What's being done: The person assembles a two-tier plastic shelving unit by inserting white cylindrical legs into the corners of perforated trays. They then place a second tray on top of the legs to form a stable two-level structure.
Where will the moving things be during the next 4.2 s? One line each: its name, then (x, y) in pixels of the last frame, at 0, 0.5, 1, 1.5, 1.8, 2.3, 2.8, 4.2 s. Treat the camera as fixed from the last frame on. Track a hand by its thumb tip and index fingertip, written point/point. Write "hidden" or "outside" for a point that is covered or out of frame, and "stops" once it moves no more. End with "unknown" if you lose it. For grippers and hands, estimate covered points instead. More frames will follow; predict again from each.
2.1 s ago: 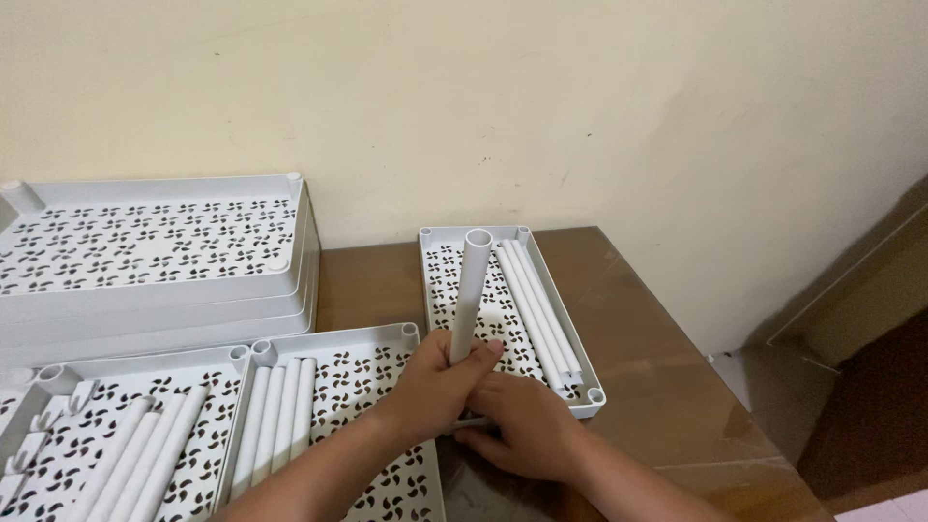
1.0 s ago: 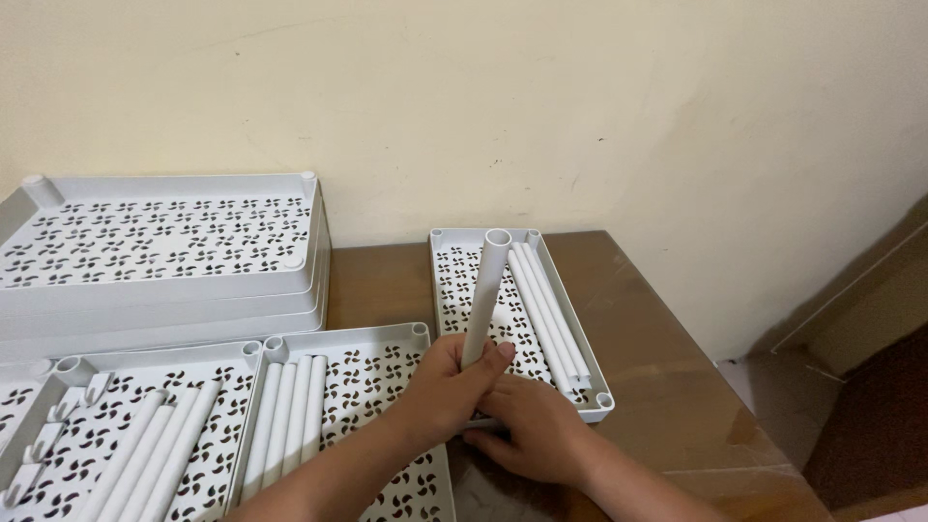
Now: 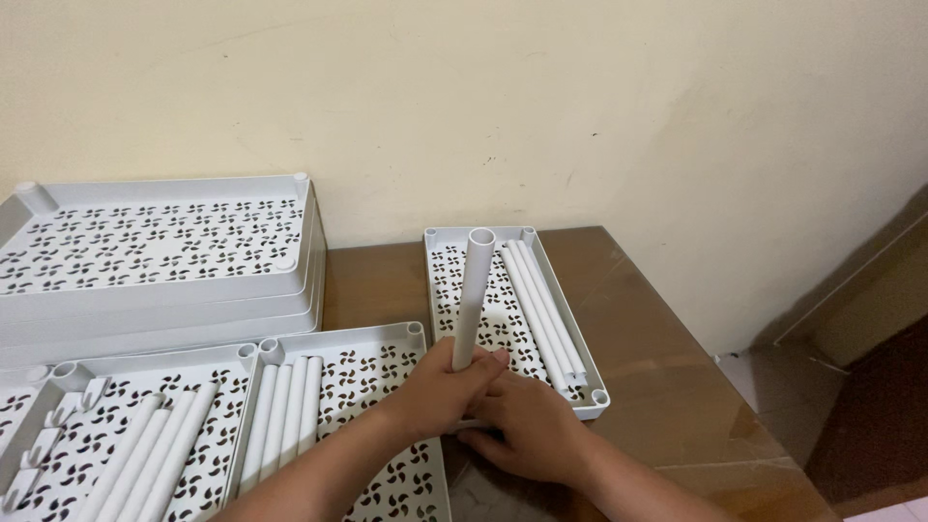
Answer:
white plastic tube leg: (532, 316) (532, 316) (532, 316) (532, 316) (532, 316) (532, 316) (526, 312) (583, 268)
left hand: (506, 352)/(483, 393) (501, 356)/(481, 390) (504, 367)/(474, 401) (504, 362)/(479, 387) (505, 369)/(480, 397) (508, 385)/(464, 396) (515, 383)/(484, 410) (489, 351)/(455, 358)
right hand: (470, 438)/(457, 418) (467, 437)/(461, 426) (462, 443)/(462, 428) (465, 442)/(453, 426) (470, 443)/(460, 431) (472, 443)/(465, 432) (535, 359)/(549, 353) (589, 367)/(566, 336)

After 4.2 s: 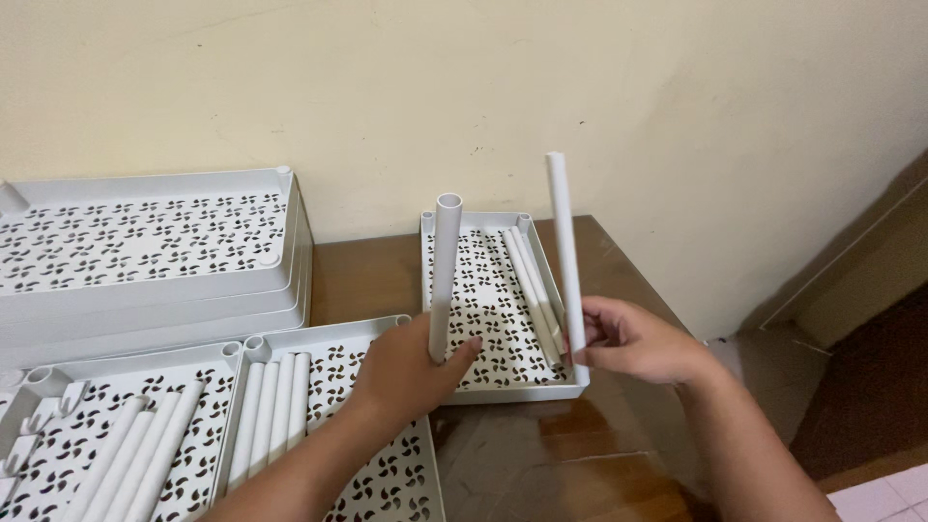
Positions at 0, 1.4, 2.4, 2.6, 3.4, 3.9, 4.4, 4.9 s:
white plastic tube leg: (567, 258) (646, 268) (644, 269) (643, 269) (628, 275) (633, 280) (650, 284) (645, 282)
left hand: (477, 344)/(443, 353) (469, 360)/(446, 370) (469, 360)/(443, 378) (470, 362)/(445, 371) (473, 337)/(467, 363) (475, 349)/(472, 364) stops
right hand: (579, 357)/(555, 327) (583, 358)/(578, 341) (601, 297)/(607, 314) (596, 293)/(609, 321) (577, 298)/(585, 333) (605, 327)/(587, 345) (621, 342)/(595, 344) (610, 346)/(593, 337)

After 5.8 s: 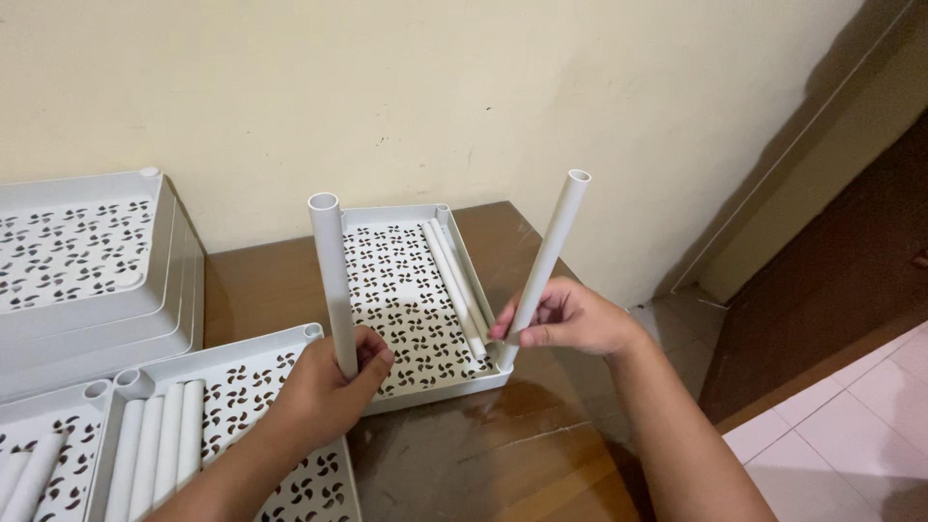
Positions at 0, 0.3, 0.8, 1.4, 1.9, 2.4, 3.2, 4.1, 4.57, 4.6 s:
white perforated plastic tray: (412, 303) (413, 303) (411, 303) (410, 303) (413, 302) (409, 301) (452, 301) (469, 284) stops
white plastic tube leg: (338, 294) (337, 294) (336, 296) (334, 295) (335, 293) (325, 297) (337, 256) (333, 175) stops
white plastic tube leg: (544, 268) (544, 270) (536, 272) (530, 273) (518, 269) (526, 272) (523, 293) (428, 268) (423, 261) (420, 261)
left hand: (390, 357)/(384, 373) (390, 359)/(383, 372) (390, 358)/(383, 372) (386, 356)/(383, 368) (388, 357)/(383, 369) (383, 384)/(352, 375) (363, 349)/(341, 342) (450, 293)/(451, 322) (457, 300)/(445, 334) (457, 301)/(440, 336)
right hand: (521, 341)/(506, 325) (519, 348)/(506, 334) (516, 352)/(499, 338) (513, 360)/(494, 339) (509, 355)/(494, 339) (510, 358)/(494, 340) (513, 383)/(497, 356) (449, 381)/(426, 363) stops

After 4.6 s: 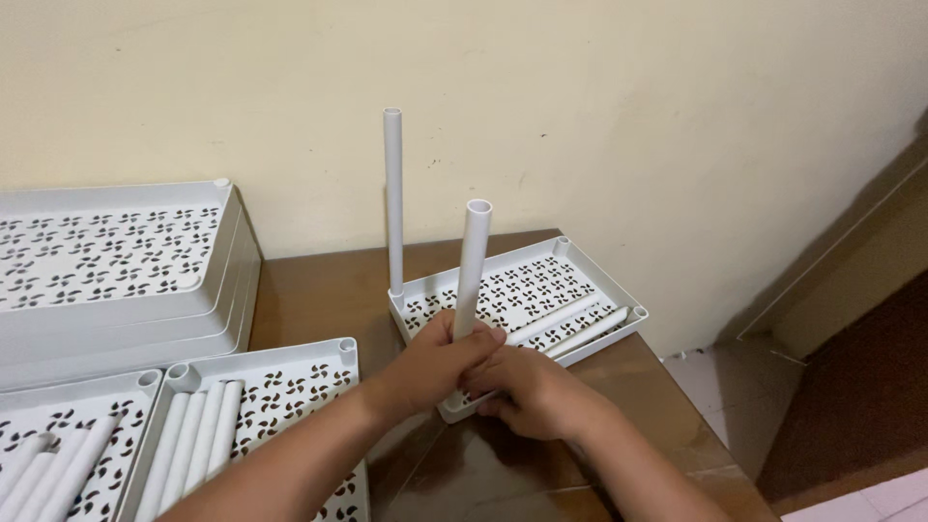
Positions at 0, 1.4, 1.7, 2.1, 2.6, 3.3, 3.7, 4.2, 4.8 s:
white plastic tube leg: (467, 290) (412, 298) (408, 294) (413, 291) (414, 292) (407, 295) stops
left hand: (500, 334)/(480, 368) (470, 334)/(458, 370) (473, 341)/(456, 364) (471, 343)/(457, 369) (469, 345)/(469, 368) (473, 348)/(466, 375) stops
right hand: (487, 407)/(468, 389) (450, 411)/(440, 398) (450, 414)/(440, 397) (451, 412)/(438, 397) (452, 413)/(440, 394) stops

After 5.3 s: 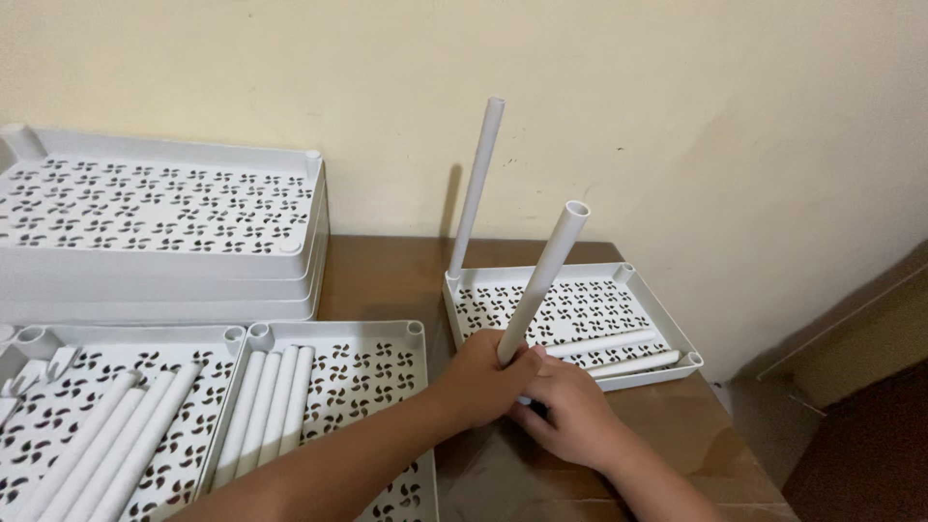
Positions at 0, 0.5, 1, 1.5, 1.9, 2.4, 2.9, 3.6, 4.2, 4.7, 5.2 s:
white plastic tube leg: (536, 290) (536, 290) (515, 282) (454, 221) (455, 197) (496, 155) stops
white plastic tube leg: (629, 365) (629, 365) (629, 365) hidden hidden hidden (525, 376) (521, 319) (497, 300) (560, 294) (558, 294)
left hand: (541, 354)/(528, 380) (539, 356)/(530, 378) (521, 340)/(507, 365) (477, 274)/(442, 278) (469, 295)/(433, 246) (517, 394)/(506, 357) (534, 448)/(491, 324) (573, 478)/(516, 334) (515, 436)/(529, 310) (552, 397)/(568, 326) (548, 367)/(535, 287)
right hand: (513, 412)/(501, 390) (515, 410)/(503, 389) (527, 406)/(523, 380) (557, 388)/(573, 370) (537, 380)/(548, 364) (555, 398)/(568, 397) (533, 412)/(520, 362) (540, 404)/(526, 354) (535, 400)/(526, 369) (524, 419)/(516, 400) (523, 428)/(514, 396)

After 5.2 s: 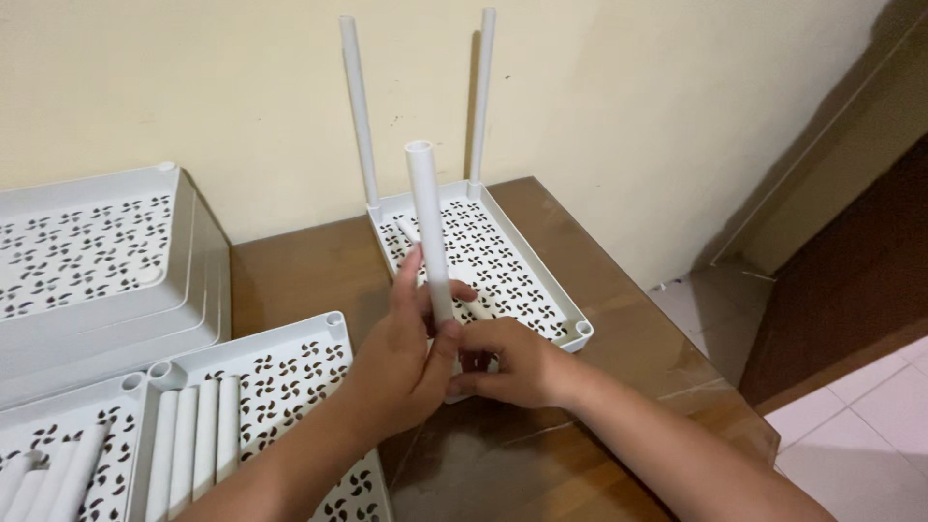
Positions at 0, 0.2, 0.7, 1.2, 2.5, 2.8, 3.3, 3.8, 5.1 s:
white plastic tube leg: (434, 249) (457, 251) (466, 258) (480, 269) (469, 270) (453, 278) (464, 277) (457, 279) (433, 269)
left hand: (453, 325)/(419, 248) (460, 329)/(458, 283) (459, 344)/(457, 306) (466, 357)/(454, 323) (478, 312)/(487, 325) (484, 307)/(467, 355) (491, 306)/(477, 355) (483, 309)/(478, 345) (468, 300)/(458, 339)
right hand: (457, 389)/(444, 361) (454, 387)/(448, 358) (461, 388)/(448, 370) (469, 387)/(448, 371) (452, 403)/(437, 364) (456, 412)/(449, 380) (449, 409)/(432, 363) (448, 409)/(431, 367) (447, 407)/(434, 384)

